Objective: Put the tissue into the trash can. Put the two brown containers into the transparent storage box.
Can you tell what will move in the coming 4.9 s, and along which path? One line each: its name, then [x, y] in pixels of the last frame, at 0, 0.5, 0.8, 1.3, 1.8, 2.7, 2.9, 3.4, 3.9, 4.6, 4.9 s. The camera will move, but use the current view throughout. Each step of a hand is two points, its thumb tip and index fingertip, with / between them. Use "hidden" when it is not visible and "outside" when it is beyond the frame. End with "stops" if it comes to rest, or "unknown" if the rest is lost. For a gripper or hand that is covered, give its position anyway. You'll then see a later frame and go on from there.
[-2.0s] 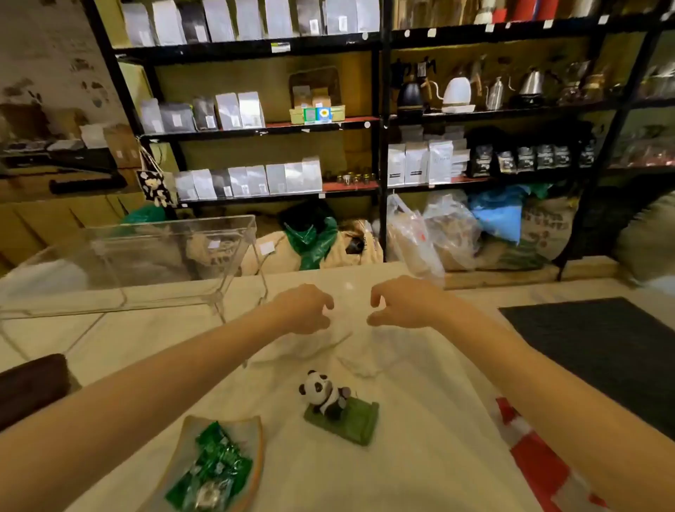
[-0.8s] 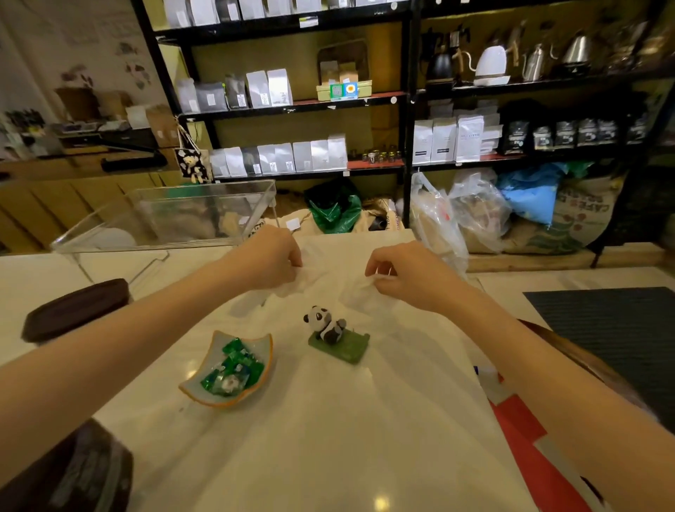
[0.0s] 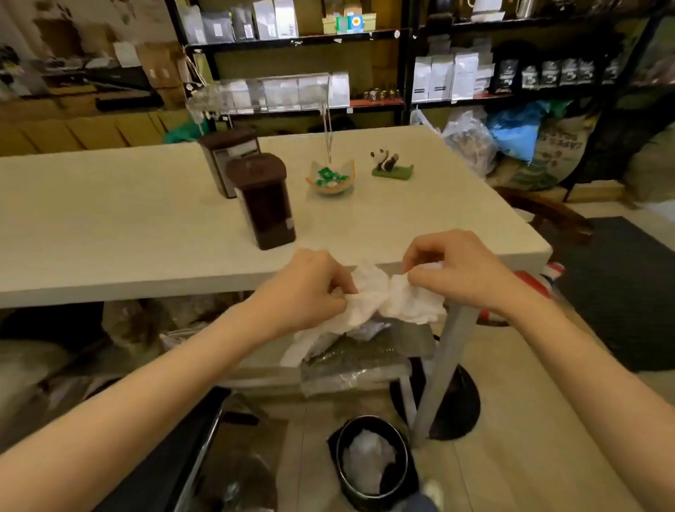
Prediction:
long crumpled white tissue: [346, 306] [338, 414] [346, 436] [361, 459] [361, 468] [361, 468] hidden hidden hidden hidden hidden
small crumpled white tissue: [412, 301] [388, 418] [384, 437] [375, 459] [372, 459] [372, 459] hidden hidden hidden hidden hidden
brown lidded container: [265, 202] [265, 202] [265, 202] [265, 202] [265, 202] [265, 202] [265, 202] [265, 202] [267, 206] [228, 93] [208, 38]
left hand: [341, 293]/[360, 288] [325, 428]/[332, 427] [335, 449]/[343, 449] [356, 465]/[353, 467] [356, 455]/[350, 452] [313, 320]/[316, 307] [272, 248]/[274, 232] [257, 225]/[229, 171] [272, 223]/[254, 179] [223, 100]/[217, 66] [199, 45]/[191, 11]
right hand: [406, 272]/[399, 277] [402, 404]/[393, 401] [400, 431]/[394, 434] [384, 464]/[383, 464] [380, 450]/[377, 444] [337, 306]/[333, 302] [314, 258]/[311, 248] [280, 221]/[290, 177] [272, 214]/[268, 182] [228, 88]/[235, 63] [206, 33]/[219, 14]

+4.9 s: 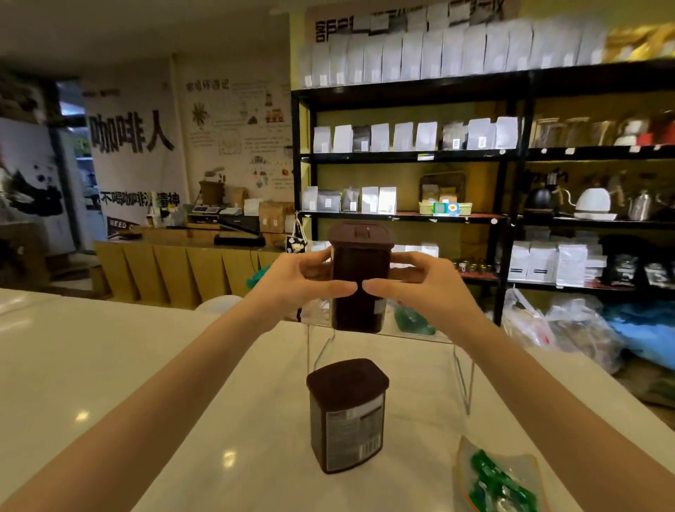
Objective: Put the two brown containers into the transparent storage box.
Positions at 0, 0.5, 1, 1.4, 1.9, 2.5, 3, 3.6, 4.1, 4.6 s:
brown lidded container: [360, 278] [348, 255] [341, 268] stops
brown lidded container with label: [347, 415] [347, 415] [347, 415] [347, 415] [347, 415] [347, 415] [346, 413] [348, 414] [355, 329] [372, 284]
left hand: [351, 290]/[352, 255] [340, 260]/[339, 238] [334, 274]/[329, 254] [335, 274]/[328, 254] [338, 271]/[332, 260] [332, 314]/[329, 290] [345, 451]/[337, 383] [332, 454]/[335, 389] [354, 353]/[341, 298] [379, 297]/[363, 267]
right hand: [365, 282]/[379, 255] [348, 258]/[359, 246] [341, 270]/[354, 257] [342, 273]/[357, 262] [348, 279]/[352, 274] [386, 356]/[378, 337] [358, 430]/[365, 372] [355, 424]/[363, 375] [373, 322]/[365, 292] [378, 253]/[377, 256]

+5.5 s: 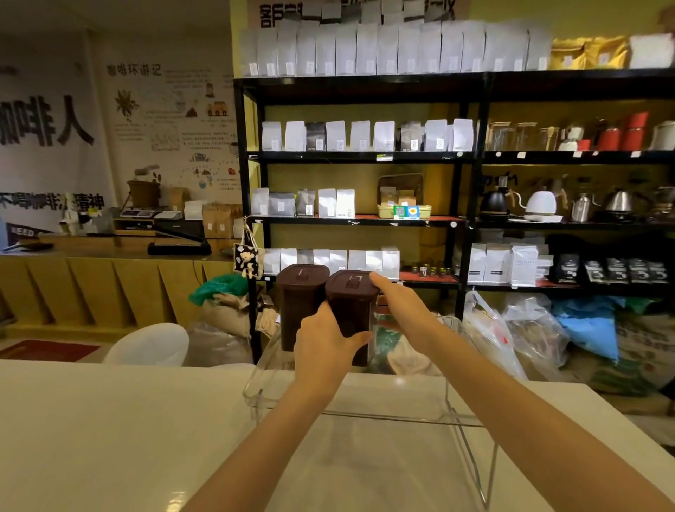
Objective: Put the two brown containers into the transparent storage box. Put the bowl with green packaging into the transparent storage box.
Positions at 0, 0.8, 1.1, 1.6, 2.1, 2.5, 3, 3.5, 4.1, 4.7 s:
bowl with green packets: outside outside outside outside outside outside outside [493, 421] [444, 358] [439, 337]
left hand: [371, 330]/[343, 306] [374, 323]/[343, 305] [375, 324]/[340, 309] [387, 341]/[339, 299] outside/[526, 506] outside outside [509, 483]/[456, 352] [455, 389]/[419, 321] [448, 361]/[420, 320]
right hand: [371, 275]/[366, 289] [381, 274]/[366, 287] [387, 291]/[378, 302] [477, 374]/[462, 356] outside outside outside [522, 397]/[499, 370] [464, 343]/[458, 329] [459, 321]/[453, 310]

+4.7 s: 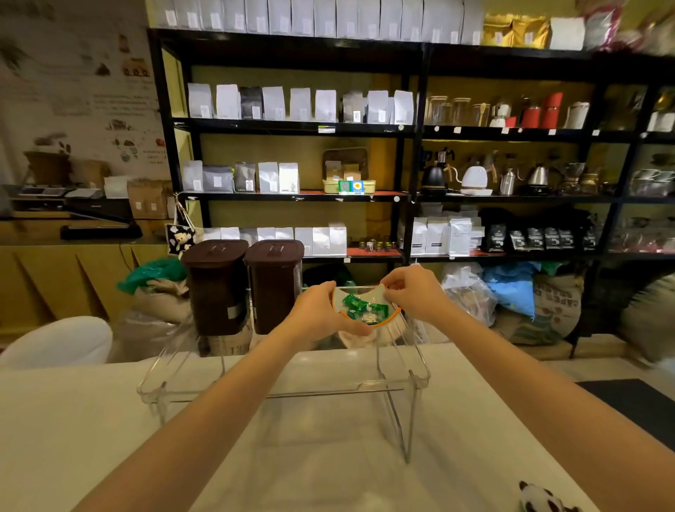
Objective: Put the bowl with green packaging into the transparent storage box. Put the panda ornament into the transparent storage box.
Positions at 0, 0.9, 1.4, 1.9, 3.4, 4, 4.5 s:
panda ornament on green base: [546, 500] [546, 500] [546, 500] [546, 500] [404, 323] [359, 319] [355, 321]
left hand: [371, 331]/[347, 292] [374, 314]/[345, 279] [453, 341]/[441, 294] outside/[541, 446] [405, 324]/[399, 289] [358, 319]/[351, 294] [356, 320]/[355, 295]
right hand: [385, 291]/[380, 280] [392, 284]/[383, 270] [487, 367]/[474, 334] outside/[592, 472] [442, 354]/[432, 319] [387, 336]/[378, 323] [383, 338]/[375, 326]

